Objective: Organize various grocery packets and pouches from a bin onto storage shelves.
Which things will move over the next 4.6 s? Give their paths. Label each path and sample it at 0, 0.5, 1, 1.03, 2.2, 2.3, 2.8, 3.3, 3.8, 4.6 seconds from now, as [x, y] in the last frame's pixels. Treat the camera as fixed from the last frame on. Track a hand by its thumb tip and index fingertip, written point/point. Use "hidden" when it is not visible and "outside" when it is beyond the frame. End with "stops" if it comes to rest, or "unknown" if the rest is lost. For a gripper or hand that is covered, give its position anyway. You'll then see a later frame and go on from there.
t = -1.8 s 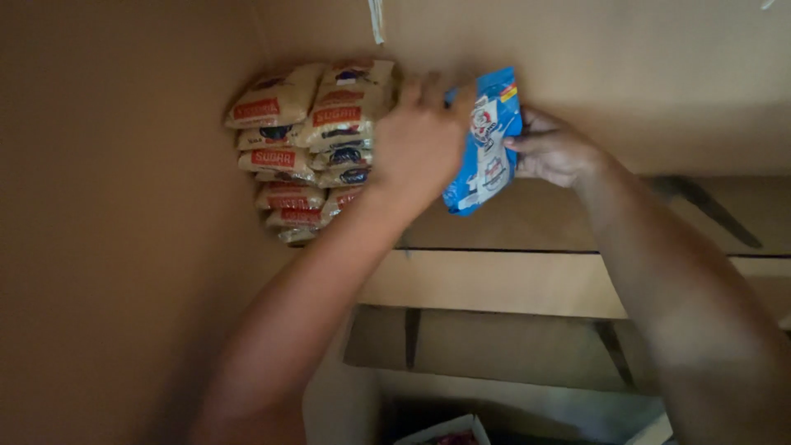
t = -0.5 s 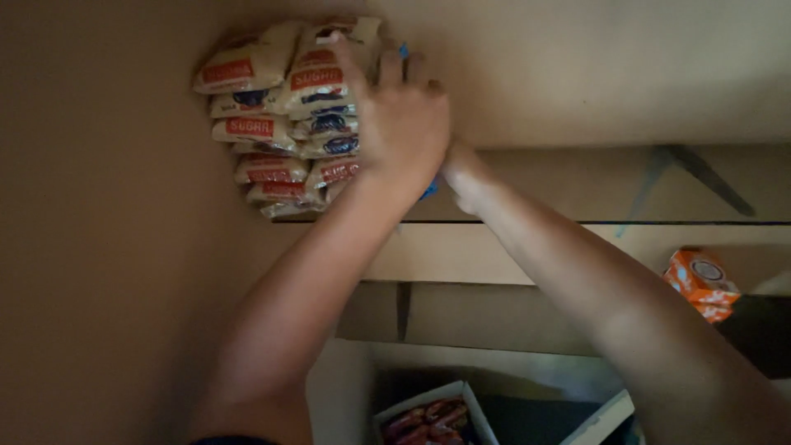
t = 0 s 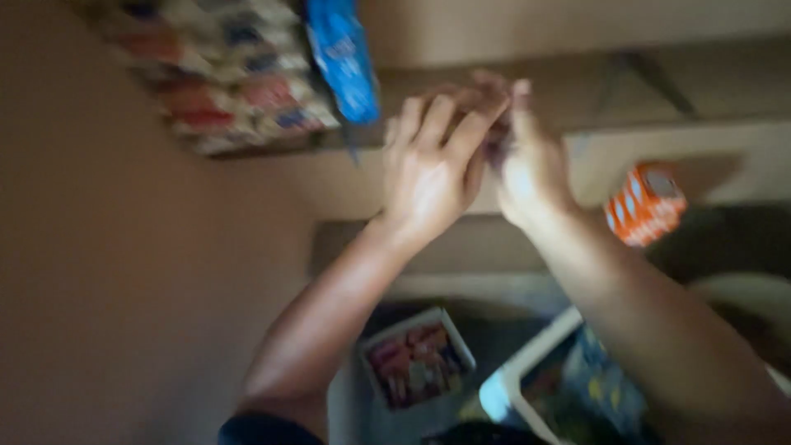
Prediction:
blue Bear Brand milk pouch: hidden [696, 411] [702, 431] [701, 432] [553, 238] [533, 209] [391, 4] [376, 25] [361, 28] [358, 6]
left hand: [480, 142]/[501, 97] [674, 355]/[695, 347] [683, 431]/[661, 370] [679, 430]/[659, 374] [531, 245]/[526, 217] [503, 212]/[502, 186] [380, 1]/outside [372, 36]/outside [357, 15]/outside [443, 116]/[441, 53]
right hand: [527, 90]/[482, 81] [696, 351]/[674, 332] [755, 440]/[735, 427] [757, 442]/[737, 429] [558, 270]/[596, 203] [538, 233]/[572, 164] [409, 20]/outside [400, 38]/outside [388, 3]/[348, 6] [534, 44]/[477, 30]

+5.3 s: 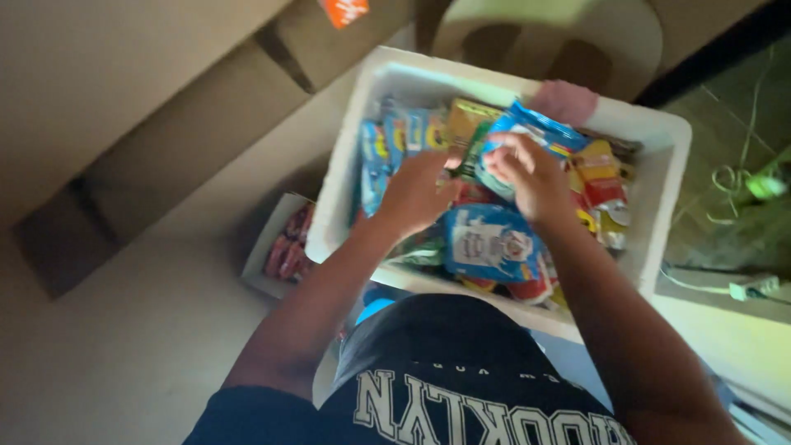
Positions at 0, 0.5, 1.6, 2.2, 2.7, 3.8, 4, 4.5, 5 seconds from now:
blue Bear Brand milk pouch: [529, 146] [528, 155] [461, 186] hidden hidden hidden hidden hidden hidden
left hand: [458, 186]/[455, 162] [489, 191]/[474, 151] [456, 204]/[412, 141] [73, 91]/outside unknown
right hand: [502, 152]/[491, 141] [518, 187]/[542, 175] [479, 134]/[471, 118] [106, 218]/outside outside unknown

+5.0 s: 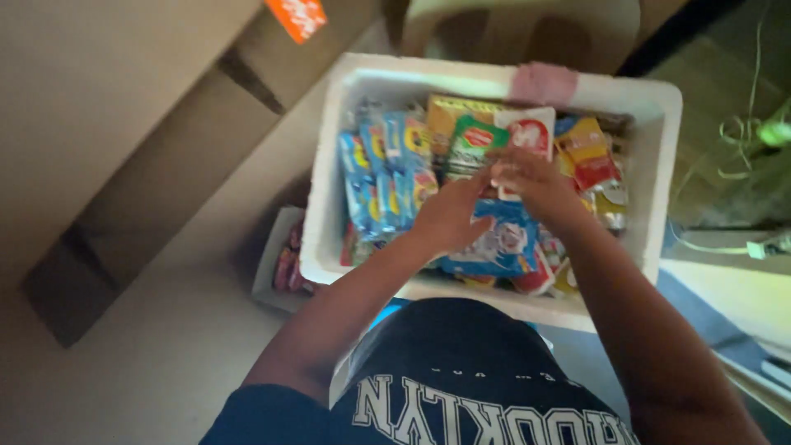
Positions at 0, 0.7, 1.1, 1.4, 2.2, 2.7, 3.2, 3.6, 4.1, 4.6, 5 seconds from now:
blue Bear Brand milk pouch: [494, 240] [502, 180] [451, 156] [343, 153] hidden hidden hidden hidden hidden hidden hidden
left hand: [491, 224]/[492, 167] [478, 199]/[444, 159] [406, 135]/[391, 118] [299, 140]/[308, 121] unknown
right hand: [495, 175]/[489, 160] [556, 145]/[551, 129] [502, 131]/[481, 129] [433, 95]/[404, 92] unknown

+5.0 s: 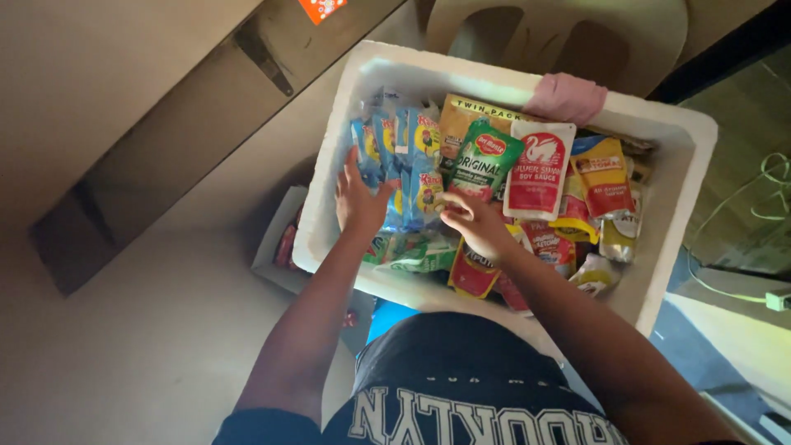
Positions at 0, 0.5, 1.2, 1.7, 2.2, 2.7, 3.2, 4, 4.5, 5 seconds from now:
green Del Monte sauce pouch: [480, 167] [484, 150] [515, 209] [486, 234] [496, 235] [496, 235] [496, 235] [496, 235] hidden hidden
gold twin pack coffee sachets: [472, 121] [472, 121] [472, 121] [497, 146] [507, 148] [521, 137] [518, 142] [443, 210] hidden hidden
red and white soy sauce pouch: [538, 169] [538, 169] [538, 169] [542, 174] [564, 176] [572, 175] [576, 179] [562, 189] hidden hidden
left hand: [395, 185]/[351, 147] [456, 196]/[462, 171] [481, 265]/[487, 258] [456, 156]/[447, 126] [476, 148]/[439, 126] [494, 155]/[457, 121] [510, 193]/[497, 150] [425, 162]/[408, 115] unknown
right hand: [444, 214]/[442, 194] [466, 208]/[470, 180] [493, 252]/[503, 248] [484, 225]/[486, 179] [501, 233]/[511, 189] [503, 226]/[520, 186] [508, 225]/[523, 183] [433, 146]/[427, 115] unknown

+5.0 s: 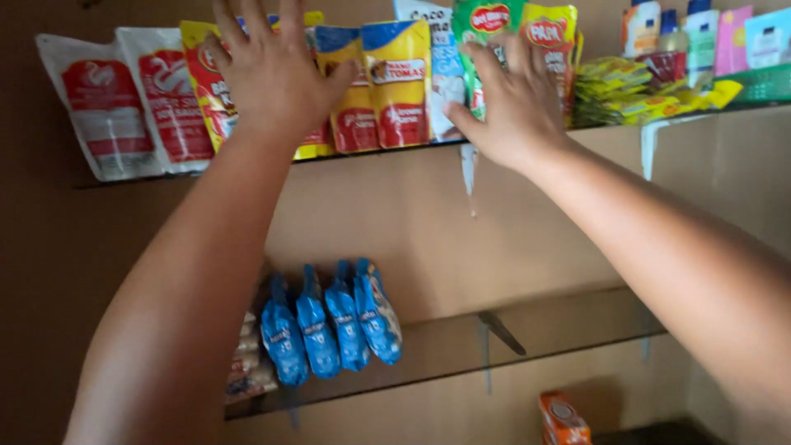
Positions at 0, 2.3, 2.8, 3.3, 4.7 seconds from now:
bunch of red and yellow sauce pouches: [374, 87] [377, 96] [405, 156] [447, 247] outside
right hand: [450, 112]/[465, 50] [405, 91]/[432, 54] unknown

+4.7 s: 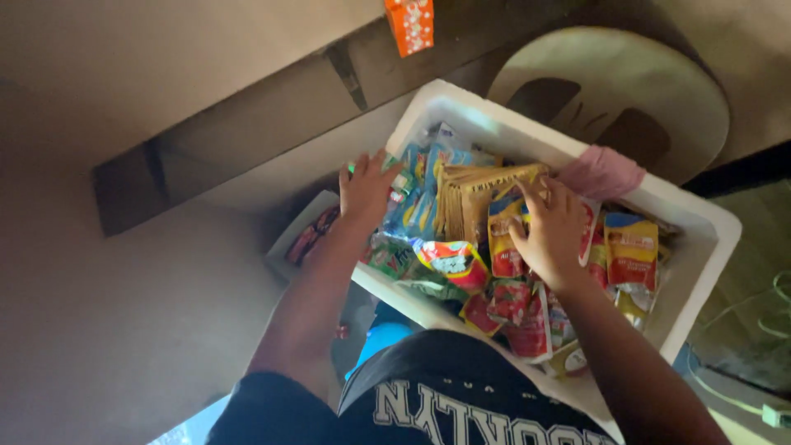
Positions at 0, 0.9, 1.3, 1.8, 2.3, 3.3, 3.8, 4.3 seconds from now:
bunch of red and yellow sauce pouches: [507, 237] [506, 273] stops
left hand: [382, 190]/[398, 164] [452, 263]/[465, 249] outside unknown
right hand: [512, 220]/[519, 180] [472, 208]/[481, 191] outside unknown

